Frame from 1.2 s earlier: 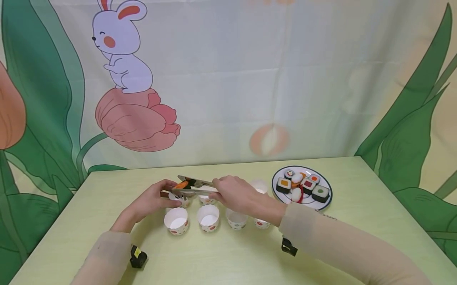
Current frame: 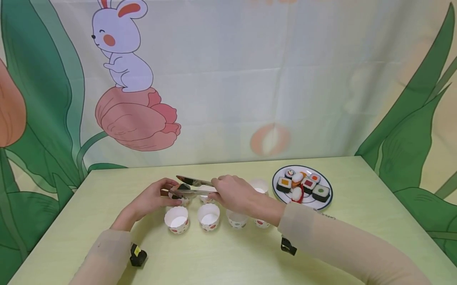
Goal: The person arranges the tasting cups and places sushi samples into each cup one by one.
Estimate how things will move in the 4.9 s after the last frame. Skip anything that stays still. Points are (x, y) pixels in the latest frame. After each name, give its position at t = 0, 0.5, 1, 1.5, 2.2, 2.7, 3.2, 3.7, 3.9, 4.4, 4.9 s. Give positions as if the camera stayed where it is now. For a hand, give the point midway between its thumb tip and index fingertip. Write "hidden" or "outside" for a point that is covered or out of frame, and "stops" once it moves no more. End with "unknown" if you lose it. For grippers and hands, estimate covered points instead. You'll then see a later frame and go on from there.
metal serving tongs: (196, 187) (199, 186) (203, 184) (211, 182) (219, 181) (225, 180) (233, 178) (242, 175) (245, 174) (249, 175) (253, 174)
left hand: (181, 187) (181, 187) (181, 186) (182, 185) (185, 183) (188, 181) (193, 181) (199, 182) (201, 183) (205, 184) (206, 184)
right hand: (210, 190) (212, 188) (217, 187) (223, 187) (228, 186) (232, 185) (239, 184) (247, 181) (249, 181) (253, 181) (256, 181)

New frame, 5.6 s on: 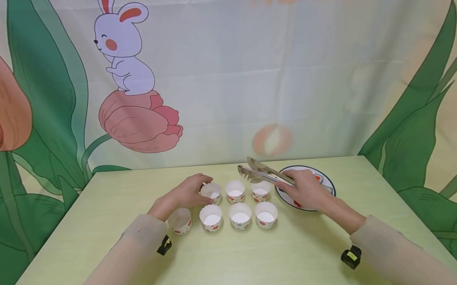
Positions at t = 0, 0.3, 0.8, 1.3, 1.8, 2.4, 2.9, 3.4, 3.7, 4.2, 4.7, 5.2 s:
metal serving tongs: (267, 173) (274, 173) (283, 172) (296, 173) (307, 178) (316, 185) (320, 190) (324, 190) (327, 190) (326, 194) stops
right hand: (267, 180) (272, 180) (281, 179) (292, 179) (302, 181) (311, 187) (314, 190) (319, 194) (323, 197) (323, 200) (322, 201) (319, 198)

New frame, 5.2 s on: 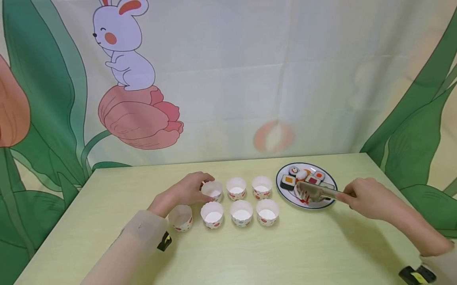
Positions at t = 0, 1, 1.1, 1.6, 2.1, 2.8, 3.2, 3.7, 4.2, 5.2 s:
metal serving tongs: (326, 192) (327, 190) (327, 189) (321, 182) (309, 179) (294, 178) (286, 176) (277, 176) (265, 179) (246, 181)
red and white nigiri sushi: (303, 195) (304, 192) (304, 190) (297, 178) (283, 174) (267, 173) (259, 171) (250, 172) (239, 175) (219, 179)
right hand: (322, 196) (323, 196) (324, 195) (320, 188) (309, 186) (295, 184) (288, 182) (279, 182) (270, 183) (250, 180)

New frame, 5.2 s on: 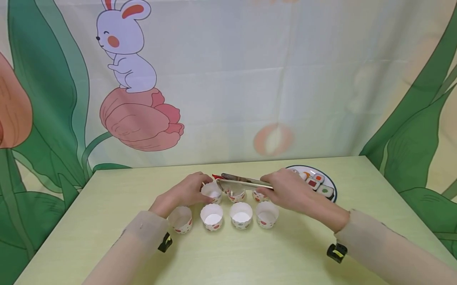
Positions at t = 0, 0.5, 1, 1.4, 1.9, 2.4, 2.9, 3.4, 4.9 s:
metal serving tongs: (246, 183) (239, 183) (236, 183) (235, 183) (236, 182) (239, 183) (240, 181) (238, 180) (261, 171)
red and white nigiri sushi: (219, 180) (211, 184) (209, 185) (208, 185) (209, 188) (209, 189) (211, 189) (210, 190) (218, 186)
right hand: (250, 182) (245, 184) (246, 186) (245, 186) (245, 184) (248, 185) (248, 184) (247, 184) (265, 177)

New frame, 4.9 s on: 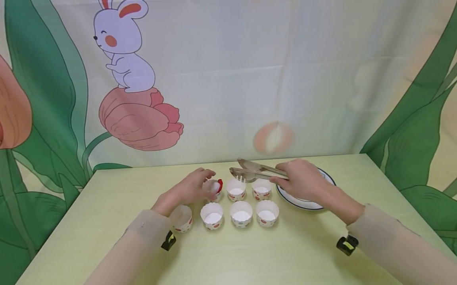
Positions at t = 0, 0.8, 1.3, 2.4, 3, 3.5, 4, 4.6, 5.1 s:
metal serving tongs: (261, 171) (273, 169) (282, 168) (299, 173) (304, 176) stops
left hand: (213, 180) (219, 178) (224, 181) (229, 182) stops
right hand: (265, 177) (274, 175) (283, 175) (297, 179) (302, 180) stops

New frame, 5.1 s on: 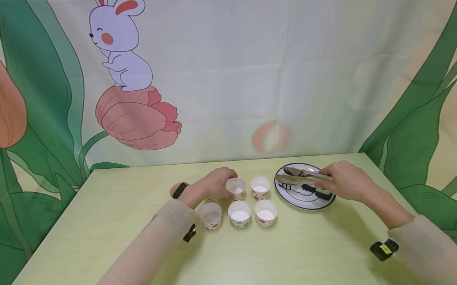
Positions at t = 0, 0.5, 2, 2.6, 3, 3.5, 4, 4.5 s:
metal serving tongs: (305, 177) (305, 174) (281, 173) (271, 175) (267, 177) (261, 177) (260, 176) (257, 178)
square sushi roll with yellow center: (288, 180) (288, 176) (262, 175) (251, 178) (246, 180) (241, 180) (239, 180) (236, 182)
right hand: (301, 179) (302, 177) (282, 175) (273, 178) (268, 179) (263, 178) (262, 178) (259, 178)

